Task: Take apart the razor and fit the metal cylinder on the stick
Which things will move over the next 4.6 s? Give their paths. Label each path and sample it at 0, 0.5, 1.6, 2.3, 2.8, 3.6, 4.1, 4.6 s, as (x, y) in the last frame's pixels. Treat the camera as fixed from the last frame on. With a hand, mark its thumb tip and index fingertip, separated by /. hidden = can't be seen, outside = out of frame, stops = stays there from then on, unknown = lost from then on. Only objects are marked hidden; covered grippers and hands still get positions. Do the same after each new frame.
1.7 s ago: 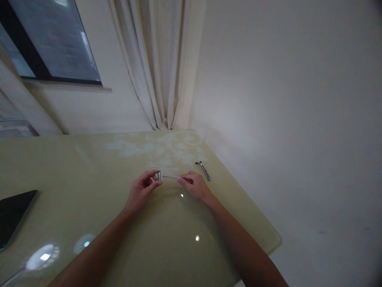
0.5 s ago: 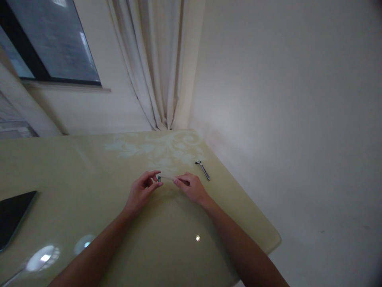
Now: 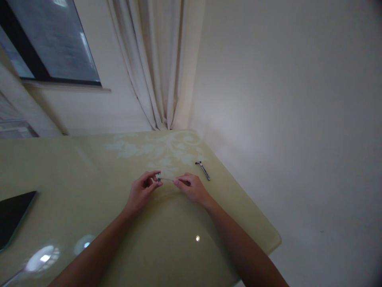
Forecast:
silver and black razor handle: (204, 170) (204, 170) (204, 170) (204, 170) (204, 170) (202, 168) (151, 175) (149, 171)
white toothbrush with dark bristles: (174, 180) (176, 182) (229, 170) (228, 173) (229, 173) (217, 172) stops
green and black razor cartridge: (159, 178) (159, 177) (191, 166) (190, 167) (194, 169) stops
left hand: (162, 181)/(161, 173) (161, 181)/(160, 172) (194, 169)/(190, 165) (194, 170)/(189, 164) (188, 180)/(189, 185) (139, 182)/(141, 186) (156, 188)/(153, 181) (149, 182)/(149, 180)
right hand: (175, 180)/(174, 184) (175, 181)/(174, 183) (210, 166)/(207, 169) (211, 166)/(209, 168) (211, 164)/(210, 164) (202, 169)/(201, 169) (150, 177)/(153, 174) (183, 170)/(181, 164)

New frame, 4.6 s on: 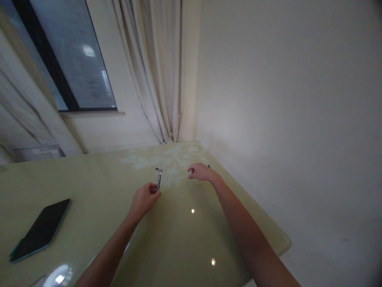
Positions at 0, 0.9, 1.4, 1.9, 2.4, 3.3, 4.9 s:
silver and black razor handle: (159, 180) (146, 194) (143, 193) (146, 193) (148, 184) (156, 188) (156, 188)
white toothbrush with dark bristles: (211, 168) (211, 168) (211, 168) (211, 168) (211, 168) (211, 168) (215, 175)
green and black razor cartridge: (199, 176) (198, 176) (192, 174) (181, 178) (178, 179) (175, 183) (157, 181)
left hand: (159, 191)/(158, 190) (146, 202)/(145, 196) (142, 196)/(139, 197) (152, 189)/(144, 191) (147, 191)/(144, 193) (161, 185)/(158, 189) (138, 180)/(139, 180)
right hand: (189, 179)/(187, 173) (201, 182)/(197, 177) (194, 179)/(192, 175) (183, 183)/(181, 177) (179, 185)/(178, 178) (175, 188)/(173, 181) (216, 172)/(215, 170)

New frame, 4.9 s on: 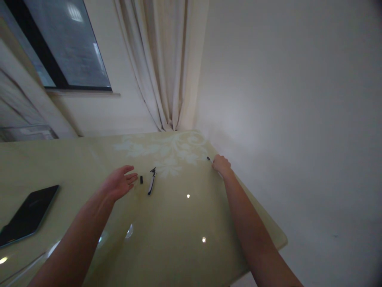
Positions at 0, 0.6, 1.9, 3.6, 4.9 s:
silver and black razor handle: (152, 183) (152, 183) (152, 183) (152, 183) (171, 184)
white toothbrush with dark bristles: (215, 167) (172, 178) (157, 186) (159, 184) (163, 180)
green and black razor cartridge: (153, 170) (153, 170) (153, 170) (153, 170) (173, 163)
left hand: (133, 168)/(135, 168) (142, 180)/(143, 176) (158, 176)/(159, 180) (144, 182)/(140, 175) (166, 189)/(163, 195)
right hand: (215, 164)/(214, 161) (171, 175)/(169, 172) (157, 181)/(156, 178) (161, 182)/(161, 182) (175, 174)/(165, 178)

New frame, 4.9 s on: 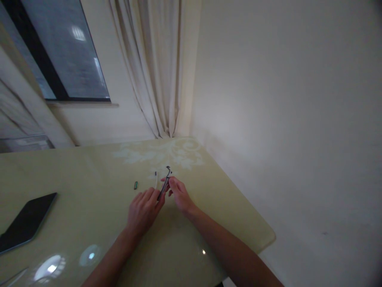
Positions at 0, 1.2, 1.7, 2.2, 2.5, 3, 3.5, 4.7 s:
silver and black razor handle: (164, 186) (164, 193) (162, 194) (161, 194) (161, 193) (192, 174) (204, 170) (171, 180)
green and black razor cartridge: (168, 168) (155, 196) (155, 195) (154, 195) (153, 194) (175, 181) (183, 174) (182, 173)
left hand: (162, 194)/(159, 200) (157, 205)/(160, 191) (158, 205)/(160, 192) (159, 204)/(159, 190) (156, 200)/(157, 187) (177, 186)/(175, 176) (185, 179)/(180, 171) (143, 186)/(141, 182)
right hand: (169, 178)/(160, 183) (162, 198)/(161, 213) (162, 197)/(164, 211) (162, 196)/(165, 210) (162, 194)/(164, 209) (188, 166)/(184, 177) (197, 161)/(192, 171) (172, 179)/(171, 191)

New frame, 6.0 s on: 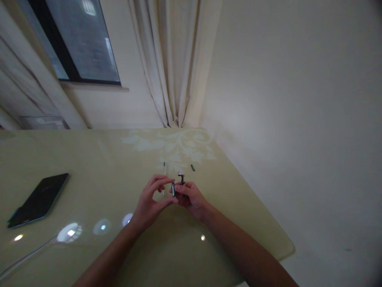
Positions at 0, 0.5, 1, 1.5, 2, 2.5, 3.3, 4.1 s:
silver and black razor handle: (183, 182) (180, 184) (176, 186) stops
green and black razor cartridge: (173, 190) (168, 182) (168, 180) (167, 182) stops
left hand: (177, 197)/(174, 181) (170, 187)/(170, 177) (167, 185)/(169, 175) (169, 187)/(169, 176) (168, 189)/(169, 178) (169, 190)/(168, 179) (170, 190)/(169, 177) (171, 191)/(169, 180)
right hand: (174, 187)/(172, 192) (178, 179)/(169, 190) (175, 185)/(171, 196) (175, 186)/(172, 197) (175, 186)/(173, 198) (173, 188)/(172, 199) (174, 187)/(169, 196) (172, 188)/(177, 198)

